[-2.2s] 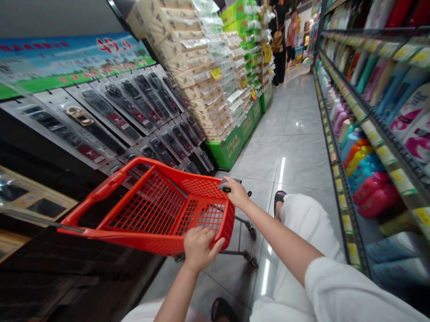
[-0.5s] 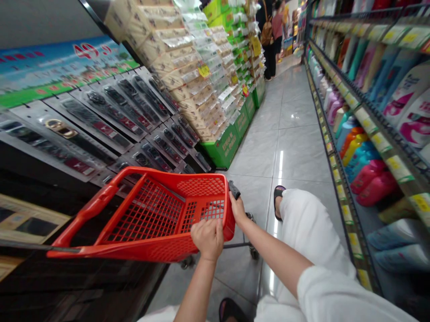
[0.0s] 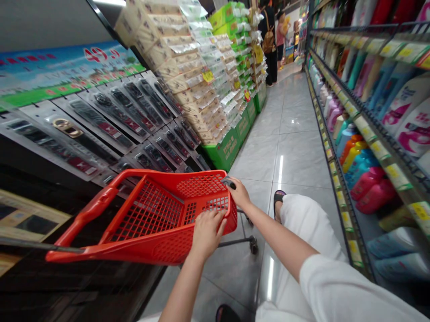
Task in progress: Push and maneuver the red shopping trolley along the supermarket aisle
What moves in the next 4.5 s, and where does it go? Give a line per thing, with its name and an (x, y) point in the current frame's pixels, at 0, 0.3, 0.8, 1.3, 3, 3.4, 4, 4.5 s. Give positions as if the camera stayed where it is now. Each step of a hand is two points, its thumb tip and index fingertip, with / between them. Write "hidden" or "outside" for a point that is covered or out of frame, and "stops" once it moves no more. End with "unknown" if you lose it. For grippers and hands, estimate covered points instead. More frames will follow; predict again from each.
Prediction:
red shopping trolley: (167, 217) (166, 217) (164, 222) (163, 225) stops
grey cleaning cloth: (229, 183) (232, 199) (229, 187) (233, 180) hidden (240, 203) (241, 194) (240, 190)
left hand: (224, 219)/(225, 216) (216, 221)/(211, 228) (218, 218)/(214, 226) (218, 220)/(214, 229) (209, 215)/(209, 210) (200, 217)/(192, 232) (202, 209)/(194, 226) (204, 204)/(198, 219)
right hand: (225, 184)/(223, 179) (228, 202)/(224, 194) (226, 192)/(223, 188) (227, 175)/(225, 176) unknown

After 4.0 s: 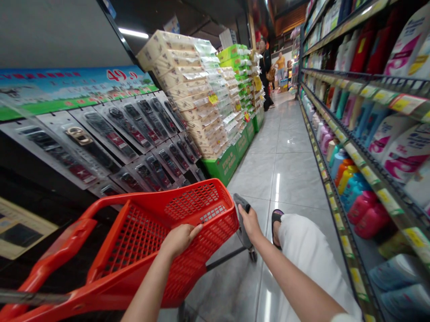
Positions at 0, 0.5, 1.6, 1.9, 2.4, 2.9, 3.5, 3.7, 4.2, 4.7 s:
red shopping trolley: (159, 241) (158, 240) (159, 242) (160, 238) (162, 239) (161, 237) (160, 240) (160, 240) (168, 232) (175, 231)
grey cleaning cloth: (242, 211) (241, 207) (231, 208) (229, 195) (241, 212) (232, 201) (234, 204) (248, 210) (244, 204) (250, 198)
left hand: (202, 225)/(192, 243) (205, 219)/(196, 236) (201, 219)/(196, 235) (205, 221)/(198, 237) (204, 222)/(195, 239) (205, 223)/(197, 239) (204, 225)/(197, 240) (207, 218)/(199, 237) (214, 206)/(207, 220) (223, 204)/(217, 218)
right hand: (238, 206)/(236, 200) (238, 207)/(239, 196) (235, 218)/(220, 206) (228, 193)/(221, 192) (238, 202)/(232, 197) (234, 202)/(228, 198) (232, 203)/(230, 199) (245, 204)/(245, 204) (241, 202)/(239, 199) (247, 197)/(244, 194)

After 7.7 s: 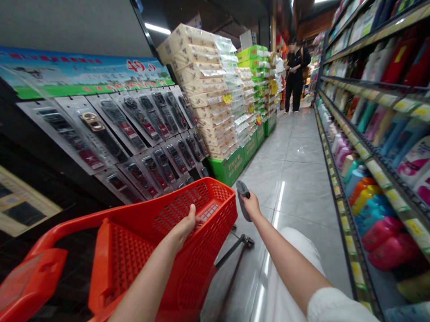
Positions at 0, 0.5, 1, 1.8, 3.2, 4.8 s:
red shopping trolley: (156, 249) (151, 253) (152, 254) (154, 251) (149, 253) (146, 256)
grey cleaning cloth: (243, 197) (219, 216) (228, 206) (234, 213) (225, 210) (207, 227)
left hand: (196, 202)/(210, 227) (194, 201)/(208, 224) (193, 203)/(210, 226) (195, 203)/(212, 225) (197, 199)/(211, 217) (197, 196)/(207, 212)
right hand: (241, 194)/(239, 192) (220, 223)/(212, 217) (229, 213)/(219, 207) (231, 208)/(229, 204) (220, 212)/(226, 203) (204, 238)/(203, 220)

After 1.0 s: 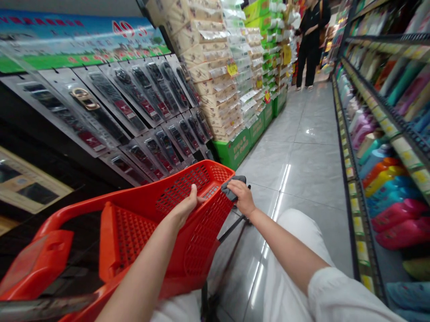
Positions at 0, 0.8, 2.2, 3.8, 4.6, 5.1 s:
grey cleaning cloth: (232, 187) (238, 193) (229, 191) (211, 207) (232, 177) (235, 183)
left hand: (196, 184)/(214, 206) (198, 184)/(215, 206) (199, 180)/(214, 197) (199, 177)/(211, 193) (204, 178)/(215, 197) (206, 181)/(218, 199)
right hand: (233, 193)/(223, 188) (235, 190)/(232, 185) (224, 193)/(230, 185) (208, 217)/(207, 200) (229, 185)/(230, 175) (232, 189)/(232, 178)

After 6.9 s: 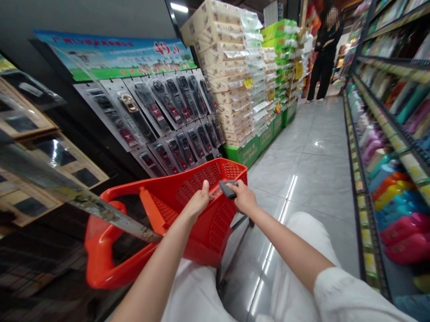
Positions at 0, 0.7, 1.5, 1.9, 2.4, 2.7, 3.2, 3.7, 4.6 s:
red shopping trolley: (185, 213) (179, 216) (161, 238) (170, 221) (184, 213) (186, 208) (182, 213) (179, 213) (182, 210)
grey cleaning cloth: (228, 190) (221, 188) (201, 215) (189, 226) (241, 190) (238, 192) (232, 194) (201, 229) (236, 189)
left hand: (208, 180)/(217, 201) (138, 211)/(152, 212) (63, 194)/(117, 225) (78, 188)/(126, 213) (81, 190)/(129, 213) (86, 188)/(131, 214) (88, 190)/(129, 214) (92, 186)/(127, 212) (98, 187)/(135, 211)
right hand: (237, 198)/(225, 187) (230, 195)/(220, 184) (211, 221)/(188, 214) (202, 234)/(171, 222) (245, 185)/(241, 176) unknown

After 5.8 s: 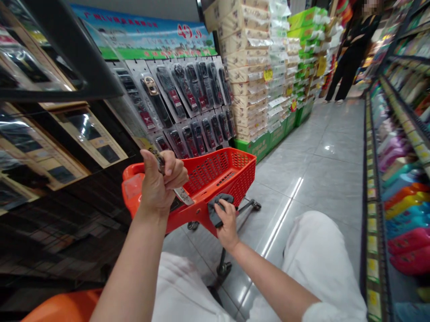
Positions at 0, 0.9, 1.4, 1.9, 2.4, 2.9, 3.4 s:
red shopping trolley: (200, 188) (193, 195) (187, 195) (182, 196) (189, 197) (200, 192) (201, 189)
grey cleaning cloth: (218, 208) (205, 217) (207, 214) (205, 218) (231, 245) (223, 242) (239, 214)
left hand: (141, 141)/(166, 176) (145, 146)/(169, 176) (144, 151)/(171, 172) (138, 146)/(162, 173) (142, 141)/(164, 171) (145, 140)/(163, 167) (142, 141)/(160, 168)
right hand: (220, 217)/(213, 205) (204, 229)/(191, 218) (211, 225)/(197, 214) (211, 236)/(196, 220) (235, 239)/(233, 231) (226, 233)/(228, 229) (239, 207)/(237, 203)

